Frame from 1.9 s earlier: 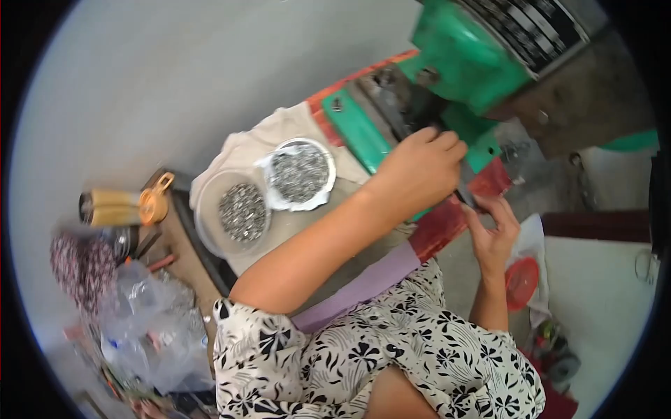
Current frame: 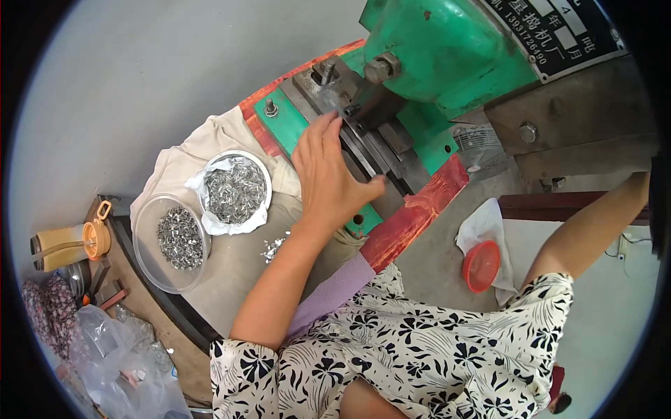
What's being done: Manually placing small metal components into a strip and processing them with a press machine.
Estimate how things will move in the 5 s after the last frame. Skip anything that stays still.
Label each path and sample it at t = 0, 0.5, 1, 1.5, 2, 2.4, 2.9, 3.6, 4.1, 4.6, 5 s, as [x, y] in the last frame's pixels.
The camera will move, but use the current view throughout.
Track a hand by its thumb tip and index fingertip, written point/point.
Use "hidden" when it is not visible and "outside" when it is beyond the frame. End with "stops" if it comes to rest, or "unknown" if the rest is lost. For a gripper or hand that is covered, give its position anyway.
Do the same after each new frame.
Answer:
slotted metal jig strip: [360, 153] [350, 141] [353, 141] [359, 159] [355, 162] [370, 153] [380, 161] [221, 268] [157, 263] [294, 312] [286, 313]
plain dark metal bar: [364, 153] [358, 142] [361, 141] [368, 158] [366, 159] [383, 148] [393, 155] [276, 239] [315, 270] [383, 236] [340, 254]
left hand: [371, 178]/[337, 117] [363, 158]/[332, 102] [367, 157]/[335, 101] [372, 187]/[337, 128] [375, 189]/[337, 124] [391, 188]/[353, 120] [374, 203]/[362, 171] [225, 273]/[227, 245] [167, 274]/[171, 255] [302, 313]/[298, 307] [295, 321]/[282, 313]

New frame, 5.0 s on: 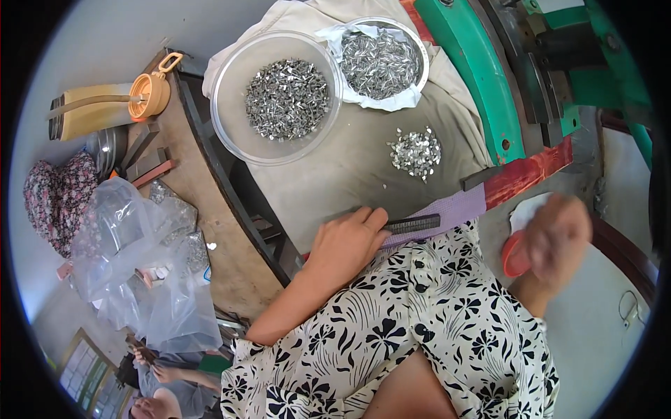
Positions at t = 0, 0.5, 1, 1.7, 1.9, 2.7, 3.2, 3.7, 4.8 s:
slotted metal jig strip: [407, 224] [406, 225] [406, 225] [406, 225] [398, 225] [387, 227] [408, 225] stops
left hand: [386, 238]/[377, 224] [366, 201]/[363, 191] [376, 197]/[378, 187] [372, 215]/[373, 208] [374, 240]/[376, 230] [374, 244]/[374, 233] [385, 243]/[385, 226] [391, 240]/[390, 229] [384, 244]/[385, 228]
right hand: [558, 239]/[550, 235] [573, 397]/[564, 413] [550, 289]/[518, 293] [399, 196]/[400, 188] [394, 195]/[400, 186] [400, 235]/[400, 227] [409, 177]/[410, 166] [403, 183]/[408, 176] [404, 182]/[403, 175]

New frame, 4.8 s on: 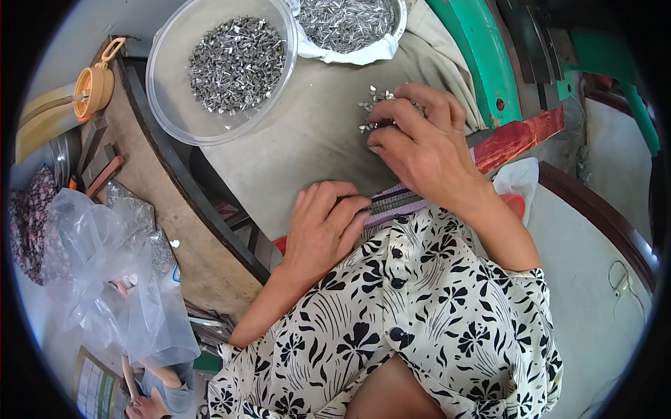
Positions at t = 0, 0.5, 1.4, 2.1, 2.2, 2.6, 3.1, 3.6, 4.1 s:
left hand: [362, 220]/[361, 202] [367, 198]/[372, 189] [334, 176]/[340, 165] [344, 180]/[340, 172] [344, 180]/[340, 172] [347, 195]/[345, 187] [369, 217]/[367, 205] stops
right hand: [380, 149]/[378, 141] [383, 157]/[383, 148] [380, 148]/[380, 142] [389, 203]/[391, 197] [389, 211]/[388, 204] [375, 139]/[378, 130] [380, 148]/[379, 140] [401, 211]/[397, 204] [401, 166]/[390, 159]

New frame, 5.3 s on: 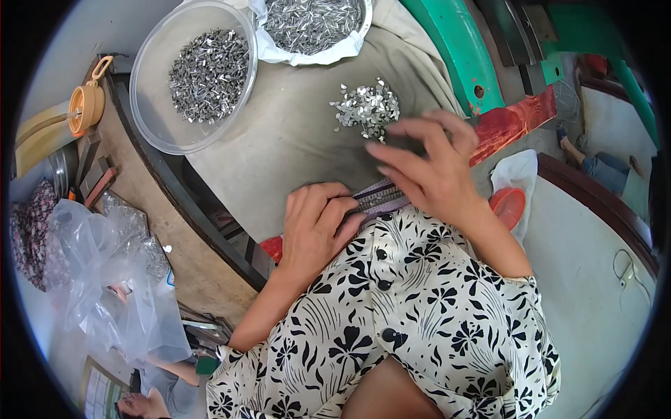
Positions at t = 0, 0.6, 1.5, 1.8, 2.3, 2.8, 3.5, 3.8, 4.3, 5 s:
left hand: [359, 218]/[351, 205] [366, 213]/[361, 201] [367, 215]/[359, 201] [326, 174]/[321, 163] [330, 133]/[328, 123] [328, 140]/[323, 133] [326, 159]/[321, 151] [346, 197]/[345, 189] [369, 215]/[370, 200] [355, 219]/[351, 199]
right hand: [391, 176]/[379, 159] [366, 141]/[363, 133] [396, 203]/[393, 194] [356, 139]/[348, 127] [378, 161]/[378, 155] [405, 201]/[404, 194] [392, 169]/[389, 160] [381, 146]/[374, 143] [373, 159]/[375, 152] [384, 148]/[385, 139]

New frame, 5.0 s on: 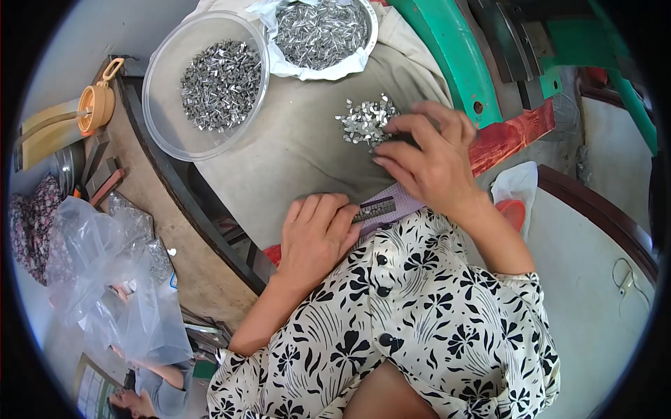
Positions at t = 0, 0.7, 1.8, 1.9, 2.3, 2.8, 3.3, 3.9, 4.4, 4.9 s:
slotted metal jig strip: [371, 209] [378, 208] [368, 210] [368, 210] [368, 210] [375, 209] [378, 207] [387, 205] stops
left hand: [356, 228]/[353, 209] [366, 221]/[363, 211] [356, 166]/[350, 161] [357, 165]/[352, 160] [346, 180]/[344, 172] [355, 216]/[355, 209] [364, 219]/[361, 210] [381, 216]/[381, 208] stops
right hand: [385, 161]/[386, 152] [391, 161]/[391, 149] [393, 185]/[392, 179] [396, 203]/[395, 196] [406, 214]/[405, 204] [396, 212]/[396, 202] [398, 212]/[397, 205] [412, 206]/[412, 198] [409, 203]/[408, 194] [399, 213]/[399, 206]

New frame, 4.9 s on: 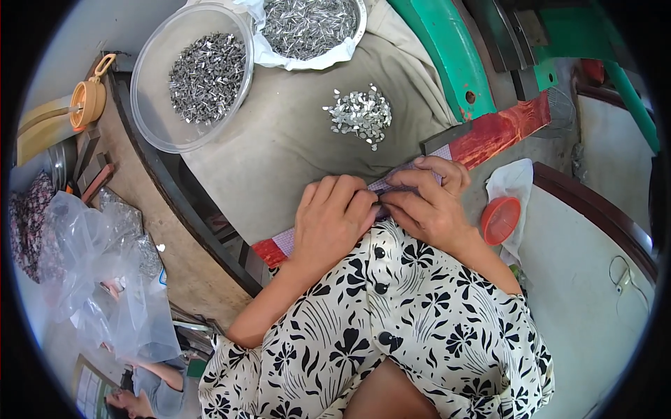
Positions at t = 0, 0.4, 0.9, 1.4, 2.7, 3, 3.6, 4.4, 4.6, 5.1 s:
slotted metal jig strip: [377, 198] [380, 197] [348, 207] [349, 188] [352, 186] [346, 189] stops
pinch of small metal pins: hidden hidden hidden hidden hidden hidden [303, 38] outside [321, 3] [314, 1]
left hand: [372, 213]/[368, 199] [371, 211]/[368, 199] [320, 232]/[312, 210] [315, 215]/[308, 193] [328, 212]/[321, 192] [326, 208]/[314, 183] [319, 125]/[312, 100] [303, 9]/outside [300, 11]/[297, 4] [303, 7]/[297, 8]
right hand: [390, 206]/[390, 199] [399, 207]/[397, 198] [392, 210]/[387, 189] [396, 189]/[392, 171] [333, 60]/[328, 47] [296, 54]/[296, 48] [304, 42]/[304, 36] outside/[315, 0] outside/[310, 9] [318, 0]/[305, 8]

